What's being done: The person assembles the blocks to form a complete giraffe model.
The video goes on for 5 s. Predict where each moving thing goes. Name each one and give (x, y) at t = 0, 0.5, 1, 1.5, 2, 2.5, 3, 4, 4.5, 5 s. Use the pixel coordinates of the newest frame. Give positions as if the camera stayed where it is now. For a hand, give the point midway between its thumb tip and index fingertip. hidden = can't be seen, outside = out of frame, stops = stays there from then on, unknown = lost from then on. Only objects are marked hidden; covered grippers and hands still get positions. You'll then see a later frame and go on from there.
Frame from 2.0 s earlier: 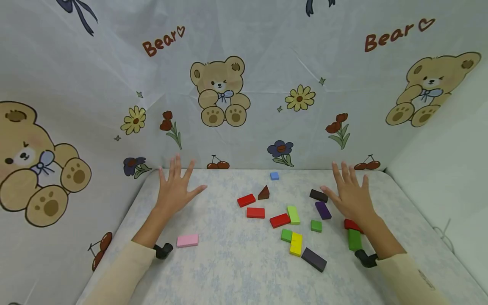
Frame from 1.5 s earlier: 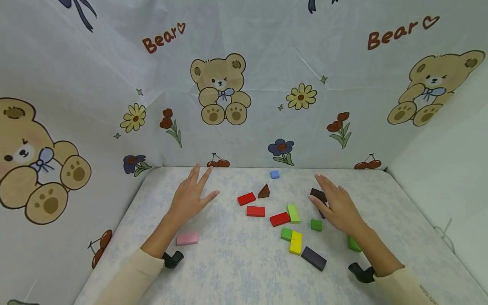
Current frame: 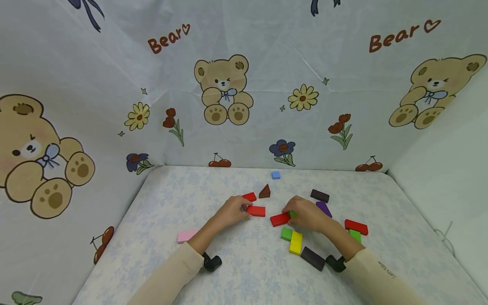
red rectangular block: (256, 211) (254, 212) (246, 223) (241, 234) stops
red rectangular block: (281, 219) (280, 219) (275, 227) (264, 245) (252, 251) (249, 249) (248, 251) (238, 246) stops
left hand: (255, 211) (253, 215) (244, 226) (238, 236) stops
right hand: (289, 220) (289, 221) (284, 230) (273, 248) (260, 253) (257, 253) (256, 254) (249, 253) (254, 248) (291, 235)

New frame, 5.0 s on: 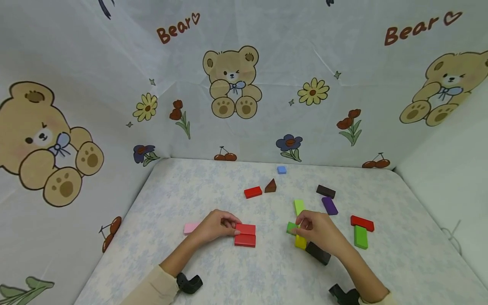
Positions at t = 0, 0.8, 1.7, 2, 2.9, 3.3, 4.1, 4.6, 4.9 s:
yellow rectangular block: (300, 242) (303, 238) (300, 239) (300, 239) (293, 233) (278, 235) (268, 232) stops
right hand: (298, 230) (305, 238) (305, 238) (307, 240) (302, 237) (287, 240) (276, 236) stops

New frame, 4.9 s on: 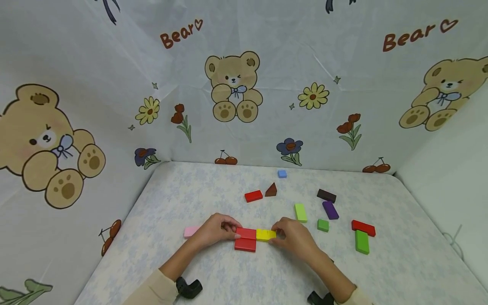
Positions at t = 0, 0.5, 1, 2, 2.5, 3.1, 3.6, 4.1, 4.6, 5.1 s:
light green rectangular block: (300, 213) (300, 213) (300, 213) (300, 212) (300, 212) (295, 212) (287, 223) (277, 239) (274, 250) (272, 250)
right hand: (274, 239) (274, 241) (276, 235) (300, 215) (305, 218) (301, 216) (294, 227) (284, 243) (280, 254) (282, 256)

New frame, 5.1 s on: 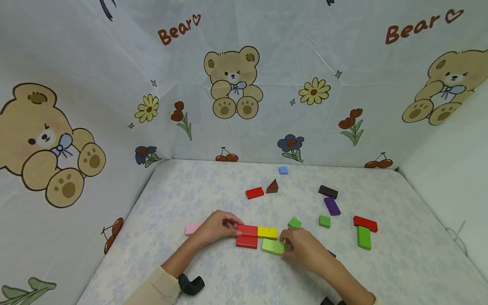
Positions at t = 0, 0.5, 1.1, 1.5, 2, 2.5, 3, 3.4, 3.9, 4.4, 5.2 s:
right hand: (283, 253) (282, 253) (281, 252) (280, 252) (280, 252) (280, 253) (283, 248) (304, 225) (336, 207) (339, 211) (339, 214)

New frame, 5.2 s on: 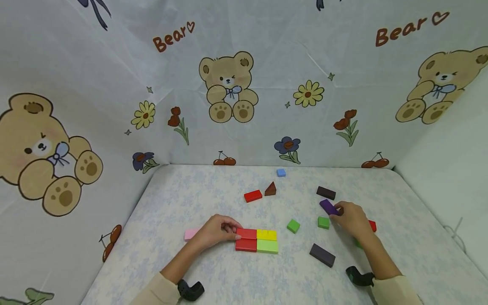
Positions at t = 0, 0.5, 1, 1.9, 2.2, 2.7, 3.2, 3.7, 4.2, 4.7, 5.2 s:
purple rectangular block: (329, 208) (329, 208) (328, 207) (291, 215) (273, 235) (262, 269) (258, 272) (251, 272) (244, 267) (240, 262) (239, 261)
right hand: (337, 214) (338, 215) (336, 215) (299, 222) (282, 244) (271, 278) (264, 279) (253, 277) (246, 274) (243, 270) (242, 268)

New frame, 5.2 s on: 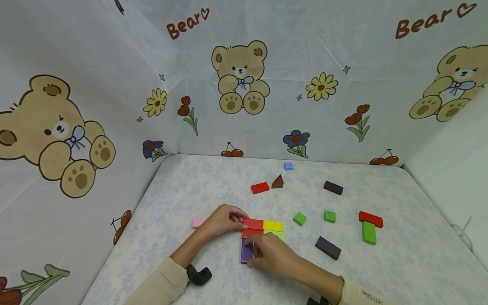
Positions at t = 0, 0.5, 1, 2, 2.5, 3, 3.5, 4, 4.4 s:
dark brown rectangular block: (328, 248) (328, 248) (328, 248) (328, 254) (312, 254) (291, 260) (288, 260) (285, 259) (282, 256)
right hand: (249, 258) (268, 252) (312, 244) (332, 257) (316, 257) (297, 264) (294, 264) (289, 267) (288, 265)

